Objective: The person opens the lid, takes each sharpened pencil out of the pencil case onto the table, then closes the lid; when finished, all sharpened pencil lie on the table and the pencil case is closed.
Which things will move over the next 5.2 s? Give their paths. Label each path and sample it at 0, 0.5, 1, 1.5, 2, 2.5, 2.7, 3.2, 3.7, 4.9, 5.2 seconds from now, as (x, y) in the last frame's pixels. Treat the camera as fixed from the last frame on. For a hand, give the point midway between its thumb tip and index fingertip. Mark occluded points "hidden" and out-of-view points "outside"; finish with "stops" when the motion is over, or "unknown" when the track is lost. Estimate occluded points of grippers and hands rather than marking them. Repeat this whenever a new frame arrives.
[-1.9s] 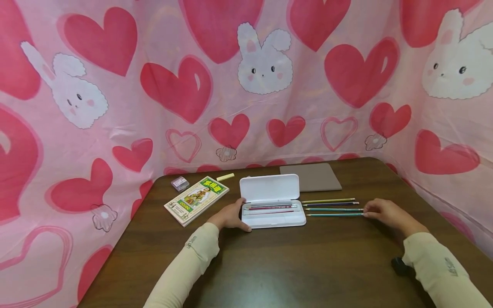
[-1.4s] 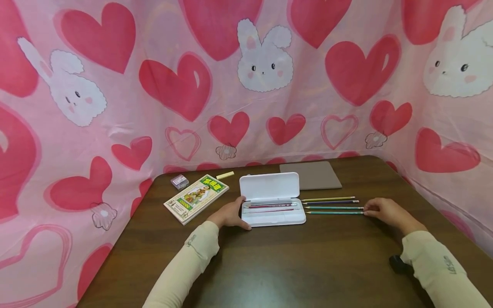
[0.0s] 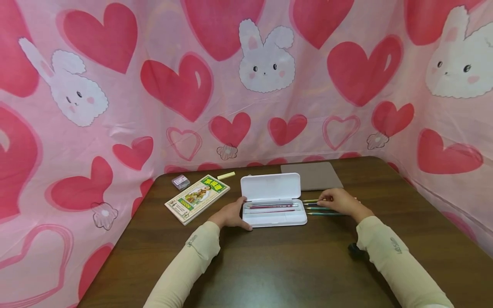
pink patterned pencil: (273, 204) (273, 204) (273, 204) (274, 206) (278, 205) (288, 202) (295, 201) (317, 200) (333, 210) (339, 220) (339, 219)
right hand: (320, 205) (300, 207) (297, 210) (298, 211) (301, 205) (312, 204) (320, 202) (345, 204) (361, 211) (372, 223) (371, 224)

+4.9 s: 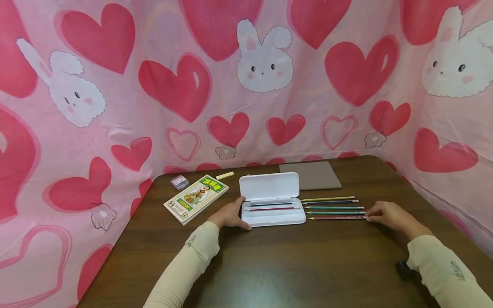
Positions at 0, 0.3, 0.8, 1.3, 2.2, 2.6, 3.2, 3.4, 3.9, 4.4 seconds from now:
red pencil: (272, 210) (272, 210) (272, 210) (272, 210) (272, 210) (273, 208) (280, 203) (287, 202) (307, 203) (325, 208)
right hand: (370, 222) (369, 222) (354, 215) (327, 206) (295, 209) (295, 208) (305, 205) (311, 204) (332, 207) (351, 213)

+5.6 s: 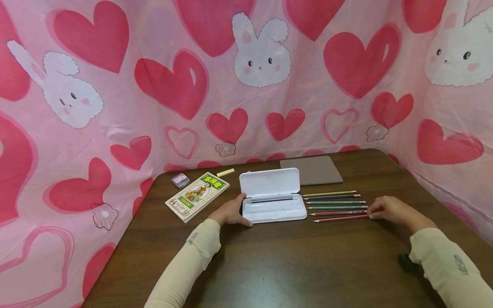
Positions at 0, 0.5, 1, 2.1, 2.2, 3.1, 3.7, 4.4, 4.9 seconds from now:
blue pencil: (272, 200) (272, 200) (272, 200) (272, 200) (272, 200) (272, 202) (281, 198) (311, 196) (322, 203)
right hand: (372, 220) (359, 214) (326, 202) (296, 203) (296, 203) (296, 204) (307, 201) (337, 202) (350, 208)

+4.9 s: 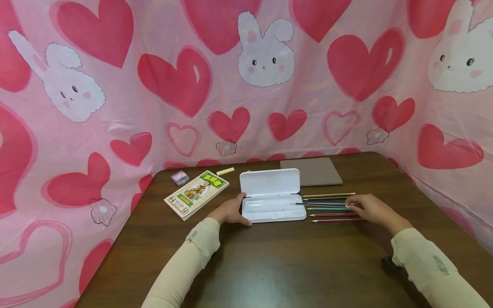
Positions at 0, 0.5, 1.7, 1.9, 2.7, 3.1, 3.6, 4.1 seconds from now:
blue pencil: (323, 204) (334, 215) (346, 227) stops
right hand: (350, 210) (360, 218) (376, 230) (376, 230) (358, 220) (334, 214) (311, 208) (294, 210)

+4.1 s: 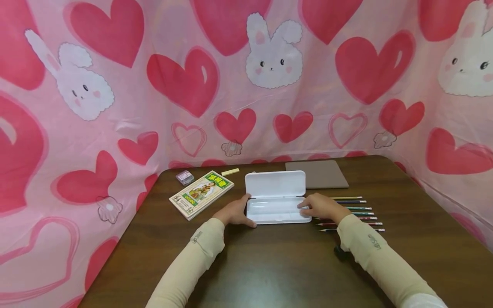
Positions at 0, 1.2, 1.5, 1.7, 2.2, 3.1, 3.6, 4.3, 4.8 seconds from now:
dark purple pencil: hidden (278, 206) (281, 205) (284, 205) (300, 208) (332, 219) (339, 229) (347, 239) (350, 241)
right hand: (300, 213) (302, 211) (304, 208) (308, 207) (325, 209) (360, 221) (369, 229) (378, 238) (380, 241)

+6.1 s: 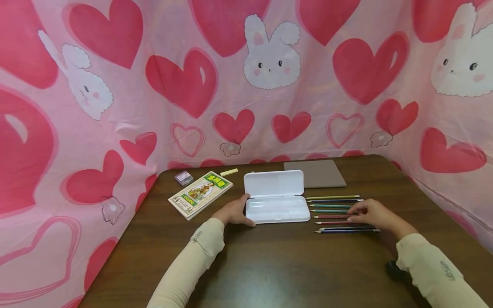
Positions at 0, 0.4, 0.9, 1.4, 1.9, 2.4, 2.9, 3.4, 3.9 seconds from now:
right hand: (350, 220) (337, 209) (321, 193) (303, 180) (303, 181) (305, 194) (302, 207) (298, 214) (296, 213)

